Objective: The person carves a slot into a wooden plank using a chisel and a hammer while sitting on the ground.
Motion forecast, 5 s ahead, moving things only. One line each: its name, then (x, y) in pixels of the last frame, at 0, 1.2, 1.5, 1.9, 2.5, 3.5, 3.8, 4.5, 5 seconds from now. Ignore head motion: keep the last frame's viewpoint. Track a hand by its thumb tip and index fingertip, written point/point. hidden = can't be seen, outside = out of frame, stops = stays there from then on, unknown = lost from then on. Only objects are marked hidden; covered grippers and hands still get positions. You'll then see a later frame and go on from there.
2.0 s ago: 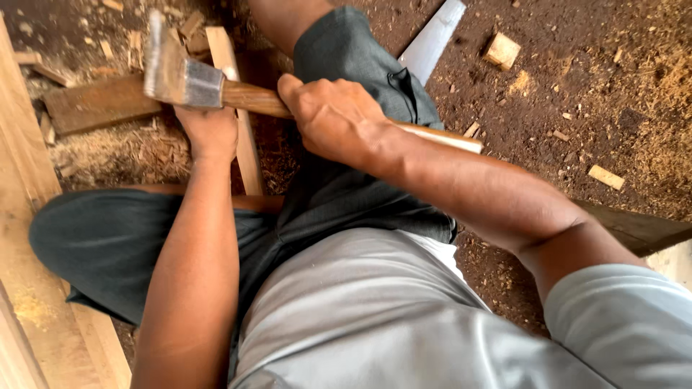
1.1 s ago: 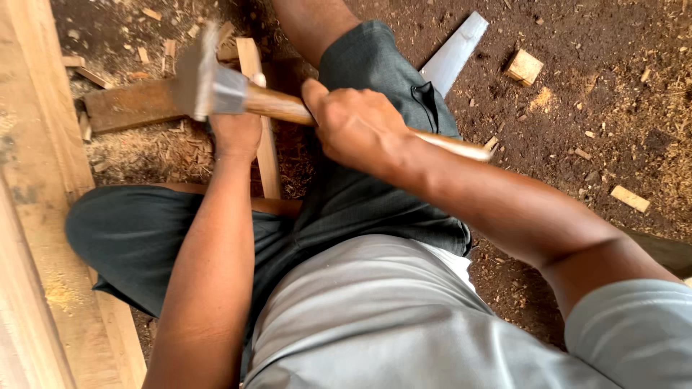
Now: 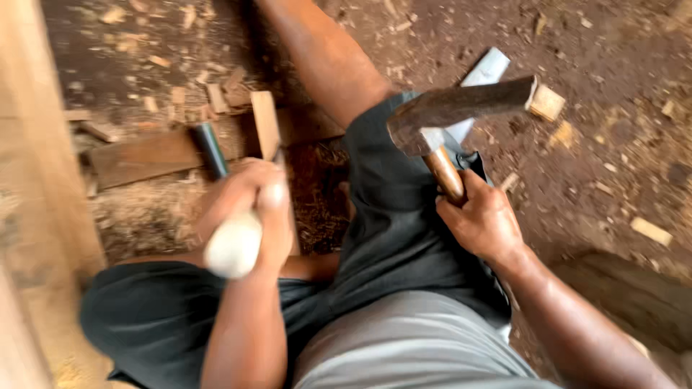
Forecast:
adze-style hammer with wooden handle: (441, 164) (430, 143) (431, 144) (430, 144) (429, 145) (453, 137) (472, 149) stops
narrow chisel with white handle: (249, 214) (217, 147) (217, 150) (219, 153) (180, 173) (291, 187) (287, 182) stops
left hand: (275, 164)/(270, 170) (203, 106)/(210, 125) (201, 108)/(208, 128) (202, 109)/(209, 132) (206, 146)/(177, 138) (347, 203)/(325, 204) (343, 197)/(320, 198) stops
right hand: (440, 194)/(451, 181) (429, 183)/(434, 169) (428, 184)/(433, 171) (428, 185)/(432, 171) (427, 185)/(432, 173) (437, 176)/(443, 166) (452, 184)/(459, 175) stops

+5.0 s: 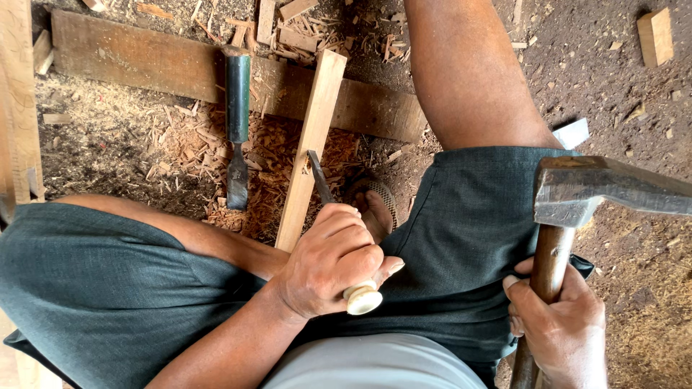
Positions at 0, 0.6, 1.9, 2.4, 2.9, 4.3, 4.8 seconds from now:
adze-style hammer with wooden handle: (554, 251) (548, 248) (475, 294) (524, 280) (501, 259) (505, 257) (520, 257)
narrow chisel with white handle: (335, 219) (334, 221) (308, 241) (240, 197) (180, 159) (225, 161) (225, 161)
narrow pale wooden plank with a slot: (309, 156) (309, 156) (309, 156) (309, 156) (309, 156) (284, 140) (267, 137)
left hand: (404, 270)/(376, 266) (403, 270)/(375, 266) (346, 189)/(326, 200) (309, 228)/(276, 235) (264, 145)/(237, 81) (298, 169)/(288, 148) (303, 209)/(305, 187)
right hand: (511, 281)/(521, 272) (507, 278)/(516, 270) (473, 329)/(489, 313) (504, 301)/(517, 303) (489, 293)/(501, 288) (490, 292)/(504, 287) (500, 293)/(509, 288)

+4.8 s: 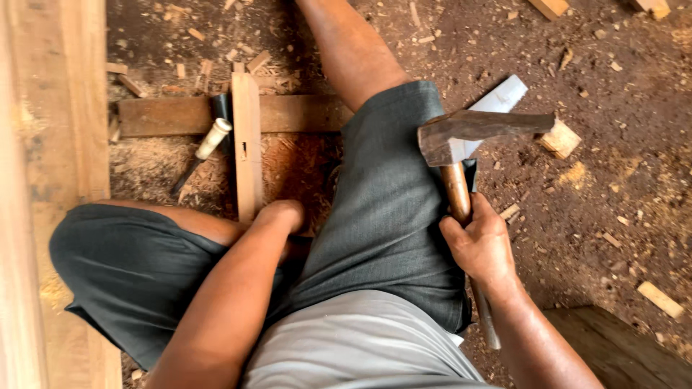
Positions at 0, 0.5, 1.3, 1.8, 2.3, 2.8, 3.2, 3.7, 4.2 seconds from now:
adze-style hammer with wooden handle: (455, 184) (454, 185) (449, 180) (448, 178) (444, 177) (443, 180) (441, 183) (411, 188) (304, 178)
wide chisel with green handle: (222, 110) (222, 110) (222, 110) (198, 132) (101, 134) (185, 157) (197, 157) (243, 150) hidden
narrow pale wooden plank with a slot: (245, 149) (254, 151) (262, 170) stops
left hand: (293, 206)/(296, 191) (267, 181)/(250, 181) (209, 105)/(200, 114) (220, 119)/(196, 101) (156, 95)/(137, 101) (212, 112)/(204, 121) (230, 116)/(223, 128) (286, 136)/(273, 131) (292, 151)/(285, 137)
right hand: (448, 220)/(459, 216) (448, 220)/(459, 215) (445, 215)/(455, 210) (443, 213)/(459, 211) (443, 219)/(455, 212) (441, 220)/(456, 212) (441, 223)/(453, 215) (401, 223)/(420, 215) (324, 212)/(338, 197)

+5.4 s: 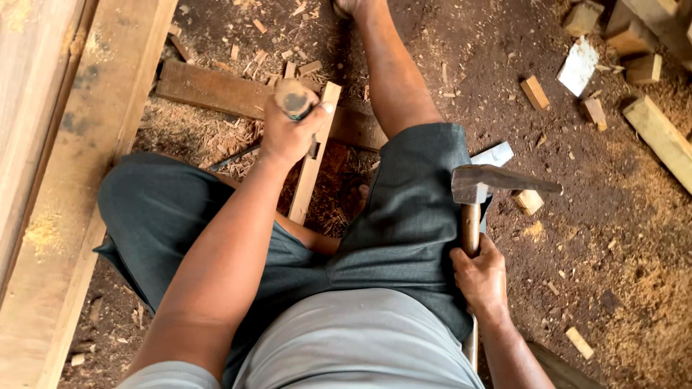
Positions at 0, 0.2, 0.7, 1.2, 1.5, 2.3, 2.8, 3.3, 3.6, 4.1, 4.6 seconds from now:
adze-style hammer with wooden handle: (470, 219) (470, 219) (389, 182) (461, 226) (461, 227) (456, 221) (376, 162) (462, 218) (462, 208) (466, 211) (460, 214)
wide chisel with green handle: (299, 113) (302, 110) (305, 112) (309, 115) (318, 113) (324, 109) (317, 109) (310, 109) (304, 112) (294, 108) (307, 131)
left hand: (328, 104)/(313, 111) (335, 111)/(323, 119) (355, 148)/(351, 138) (346, 123)/(331, 118) (345, 118)/(320, 91) (351, 114)/(343, 110) (350, 146)/(343, 123) (339, 112)/(326, 119) (336, 111)/(320, 117) (325, 109)/(312, 113) (345, 145)/(332, 141)
right hand: (455, 252)/(460, 246) (453, 251)/(459, 244) (407, 211)/(418, 204) (451, 256)/(468, 258) (451, 259)/(462, 257) (449, 253)/(461, 251) (400, 192)/(410, 185) (453, 241)/(466, 228) (454, 237)/(467, 225) (454, 238)/(465, 230) (456, 241)/(466, 231)

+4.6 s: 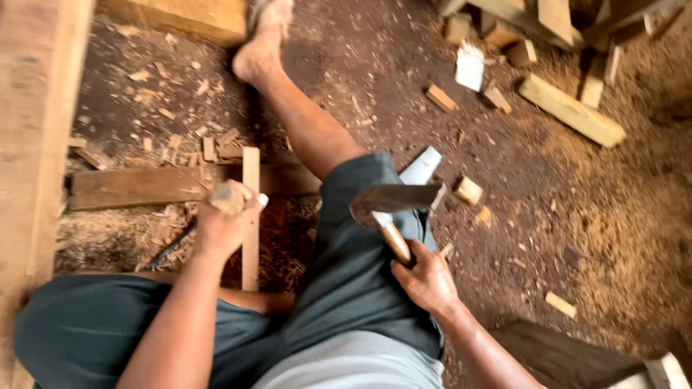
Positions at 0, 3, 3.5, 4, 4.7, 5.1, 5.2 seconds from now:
adze-style hammer with wooden handle: (394, 238) (396, 227) (394, 226) (392, 225) (394, 228) (281, 200) (228, 205)
wide chisel with green handle: (229, 202) (175, 212) (173, 204) (183, 207) (198, 211) (194, 203) (201, 207)
left hand: (271, 205)/(258, 203) (149, 187)/(150, 193) (141, 186)/(135, 188) unknown
right hand: (397, 264)/(404, 251) (396, 254)/(402, 242) (395, 253)/(401, 241) (394, 253)/(401, 242) (393, 256)/(401, 246) (297, 235)/(307, 205) (260, 233)/(261, 194)

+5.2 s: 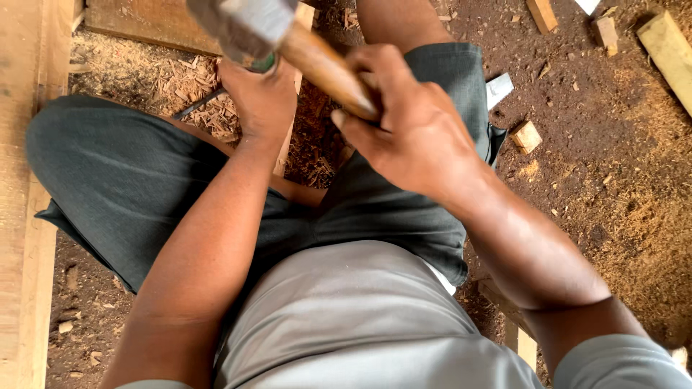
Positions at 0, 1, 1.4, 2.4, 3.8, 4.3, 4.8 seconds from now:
adze-style hammer with wooden handle: (319, 63) (468, 168) (469, 170) (471, 164) (479, 186) stops
wide chisel with green handle: (261, 62) (228, 29) (227, 35) (232, 4) (279, 52) stops
left hand: (289, 49)/(268, 39) outside/(204, 0) outside (254, 5)/outside (305, 30)/(292, 40) (304, 26)/(289, 36) (305, 25)/(288, 30)
right hand: (346, 116)/(365, 63) (458, 189)/(469, 182) (456, 191)/(468, 185) (456, 189)/(474, 193) (460, 208)/(469, 215) stops

